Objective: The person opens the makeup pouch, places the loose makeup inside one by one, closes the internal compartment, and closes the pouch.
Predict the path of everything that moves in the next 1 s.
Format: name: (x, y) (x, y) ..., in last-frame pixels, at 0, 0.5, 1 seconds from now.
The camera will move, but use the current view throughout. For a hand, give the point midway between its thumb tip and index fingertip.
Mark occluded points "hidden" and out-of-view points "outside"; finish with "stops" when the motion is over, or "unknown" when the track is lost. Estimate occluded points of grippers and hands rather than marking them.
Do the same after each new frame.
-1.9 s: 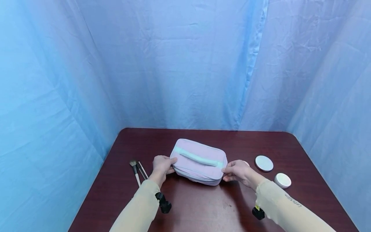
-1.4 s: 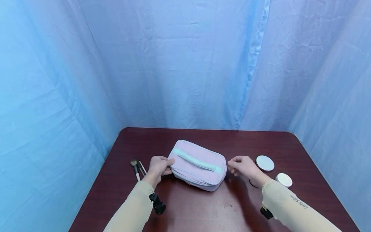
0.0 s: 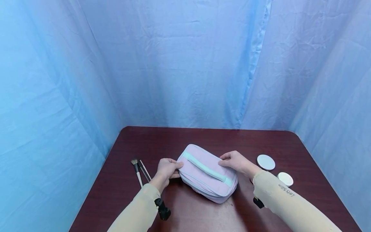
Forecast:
left hand: (183, 164) (185, 168) (182, 156)

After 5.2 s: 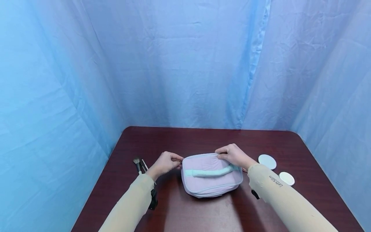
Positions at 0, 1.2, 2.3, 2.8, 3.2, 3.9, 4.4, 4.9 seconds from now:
left hand: (184, 161) (181, 163) (181, 171) (184, 179) (189, 184) (198, 188) (206, 189) (212, 191)

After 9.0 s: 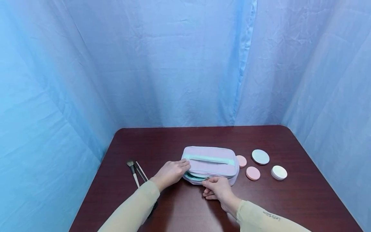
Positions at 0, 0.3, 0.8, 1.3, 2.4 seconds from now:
lilac makeup pouch with mint handle and lining: (210, 166) (210, 166) (207, 167) (203, 167) (200, 171)
left hand: (188, 167) (188, 167) (186, 169) (182, 169) (178, 173)
right hand: (204, 183) (205, 183) (212, 185) (223, 183) (232, 164)

